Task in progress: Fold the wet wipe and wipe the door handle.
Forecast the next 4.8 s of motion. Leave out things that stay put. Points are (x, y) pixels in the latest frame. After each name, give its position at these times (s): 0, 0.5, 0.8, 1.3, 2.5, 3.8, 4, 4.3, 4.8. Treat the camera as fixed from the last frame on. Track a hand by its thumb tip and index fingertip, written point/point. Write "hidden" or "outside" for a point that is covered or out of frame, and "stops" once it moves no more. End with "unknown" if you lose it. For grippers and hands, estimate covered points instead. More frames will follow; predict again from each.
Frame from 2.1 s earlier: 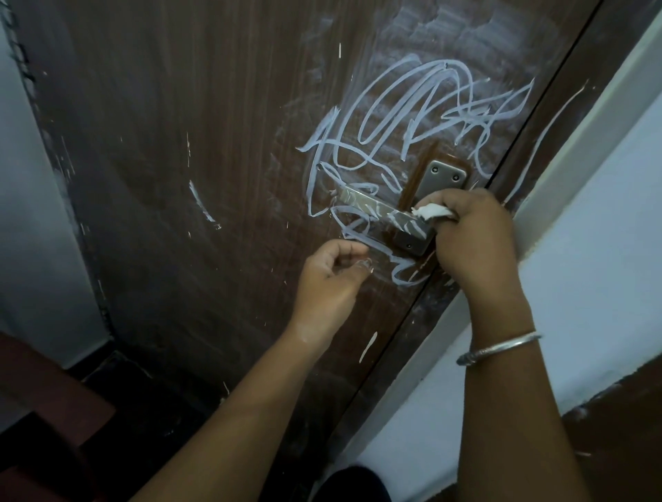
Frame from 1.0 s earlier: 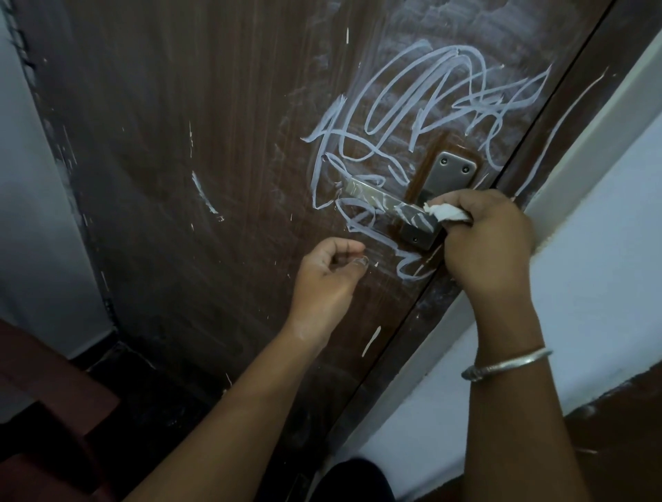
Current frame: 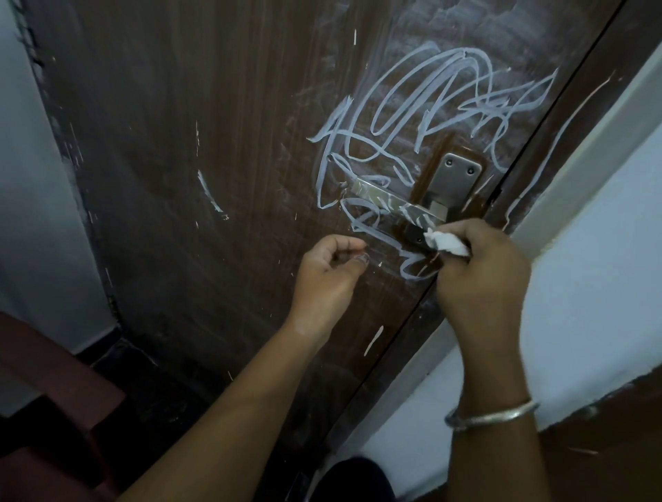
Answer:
white wet wipe: (446, 242) (455, 224) (456, 226) (430, 240) (461, 190) (416, 203) (423, 196) (469, 182) (385, 244)
left hand: (364, 255)/(369, 244) (354, 259)/(359, 248) (367, 265)/(372, 255) (365, 263)/(371, 253) (354, 263)/(358, 253) (361, 259)/(365, 251) (357, 262)/(362, 253) (361, 258)/(366, 250) (364, 238)/(374, 229)
right hand: (450, 251)/(437, 226) (450, 229)/(455, 210) (449, 229)/(451, 211) (421, 243)/(427, 231) (478, 196)/(466, 169) (434, 201)/(402, 202) (444, 201)/(409, 195) (487, 190)/(456, 156) (381, 249)/(380, 227)

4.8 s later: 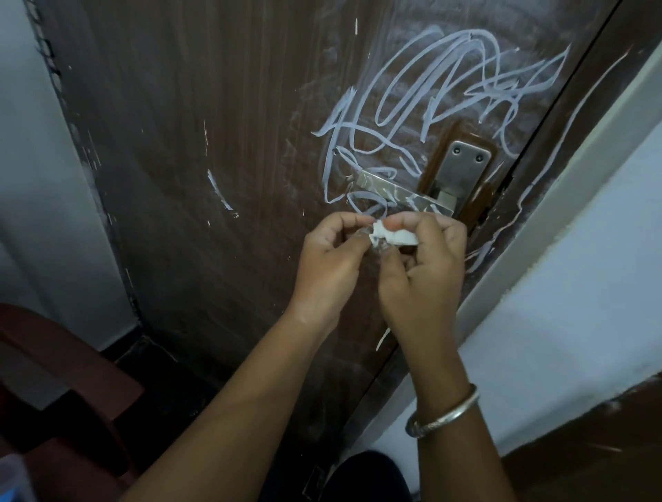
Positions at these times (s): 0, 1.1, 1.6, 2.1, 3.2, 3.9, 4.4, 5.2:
white wet wipe: (391, 236) (454, 196) (417, 187) (375, 169) (345, 164) (357, 194) (360, 195) (369, 197)
left hand: (370, 231)/(379, 222) (341, 228)/(346, 219) (342, 232)/(346, 221) (335, 238)/(345, 217) (353, 166)/(349, 152) (349, 190)/(362, 194) (349, 200)/(367, 194) (325, 201)/(364, 161)
right hand: (386, 241)/(385, 219) (461, 202)/(452, 184) (432, 198)/(421, 177) (393, 175)/(383, 158) (338, 259)/(347, 232) (338, 268)/(348, 238) (349, 210)/(356, 187) (371, 204)/(373, 194)

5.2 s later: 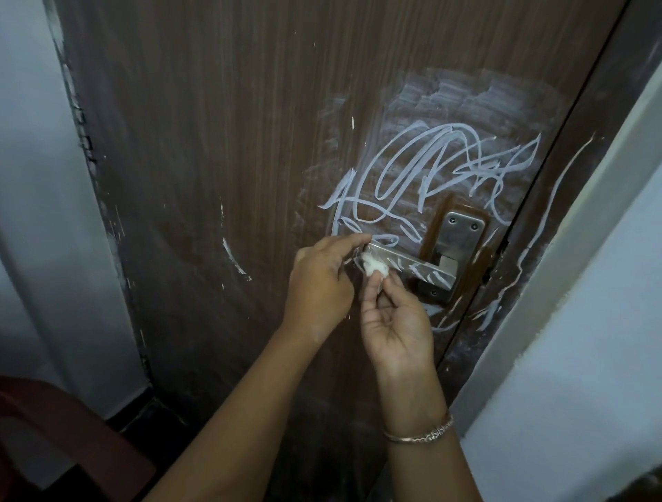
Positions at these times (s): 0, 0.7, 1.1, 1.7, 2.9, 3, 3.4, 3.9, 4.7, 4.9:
white wet wipe: (374, 265) (432, 287) (453, 301) (368, 274) (364, 259) (365, 251) (366, 245) (372, 247) (381, 257) (388, 255)
left hand: (333, 271)/(367, 233) (329, 281)/(367, 231) (333, 295)/(377, 235) (355, 284)/(380, 235) (347, 290)/(380, 236) (351, 288)/(378, 233) (359, 270)/(376, 232) (347, 287)/(375, 235) (338, 294)/(377, 235) (339, 294)/(377, 234)
right hand: (377, 272)/(378, 262) (436, 298)/(430, 286) (453, 307)/(465, 291) (363, 280)/(369, 263) (364, 267)/(367, 278) (367, 258)/(370, 269) (365, 250)/(367, 263) (374, 255)/(375, 267) (381, 267)/(383, 279) (389, 263)/(393, 275)

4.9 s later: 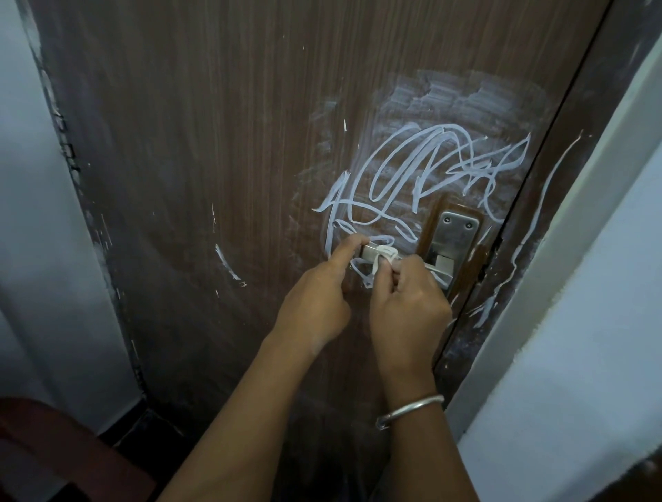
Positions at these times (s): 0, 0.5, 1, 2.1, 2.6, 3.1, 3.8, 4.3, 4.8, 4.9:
white wet wipe: (385, 256) (385, 264) (406, 269) (424, 275) (429, 276) (459, 280) (410, 251) (401, 252) hidden hidden
right hand: (386, 264)/(390, 276) (389, 271)/(391, 285) (406, 274)/(410, 285) (425, 281)/(428, 288) (432, 284)/(434, 291) (467, 280)/(466, 289) (421, 247)/(414, 247) (409, 247)/(410, 244) (401, 245)/(409, 249) (401, 249)/(409, 251)

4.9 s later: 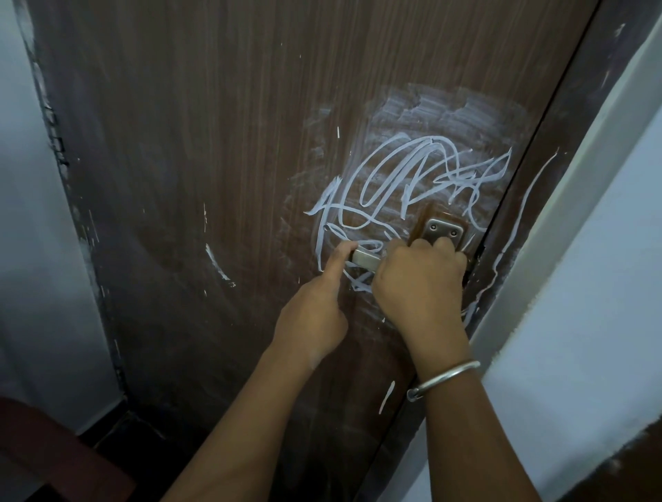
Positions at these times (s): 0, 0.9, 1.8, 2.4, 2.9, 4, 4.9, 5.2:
white wet wipe: hidden hidden (377, 245) hidden hidden (404, 259) (410, 305) (450, 279)
left hand: (330, 307)/(358, 235) (350, 308)/(356, 232) (349, 309)/(359, 230) (358, 308)/(363, 228) (359, 305)/(368, 234) (342, 295)/(374, 236) (348, 303)/(377, 241) (349, 304)/(375, 242)
right hand: (389, 254)/(396, 256) (358, 246)/(355, 233) (354, 244)/(349, 230) (356, 248)/(355, 246) (359, 249)/(367, 255) (426, 268)/(406, 253) (416, 299)/(419, 292) (453, 289)/(452, 271)

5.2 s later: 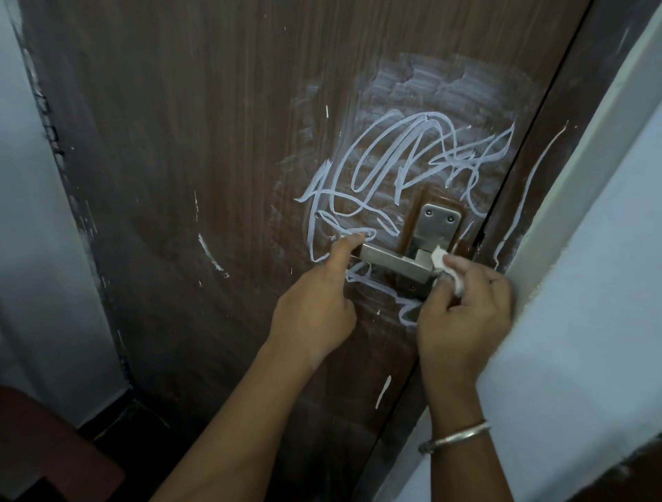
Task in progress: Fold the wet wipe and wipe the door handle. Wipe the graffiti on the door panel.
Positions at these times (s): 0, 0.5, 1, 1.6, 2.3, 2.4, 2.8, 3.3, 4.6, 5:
white wet wipe: (446, 268) (433, 235) (442, 270) (406, 266) (347, 98) (356, 66) (383, 62) (394, 66) (471, 72) (504, 86)
left hand: (338, 295)/(365, 229) (337, 297)/(364, 226) (347, 303)/(367, 224) (419, 281)/(422, 244) (338, 105)/(341, 89) (347, 89)/(345, 62) (385, 124)/(377, 47) (412, 136)/(390, 60) (458, 151)/(462, 61) (486, 164)/(509, 71)
right hand: (449, 279)/(449, 259) (445, 242)/(443, 230) (449, 282)/(448, 261) (419, 283)/(419, 255) (348, 319)/(378, 261) (349, 318)/(378, 258) (368, 297)/(386, 258) (389, 281)/(393, 263) (378, 280)/(382, 261) unknown

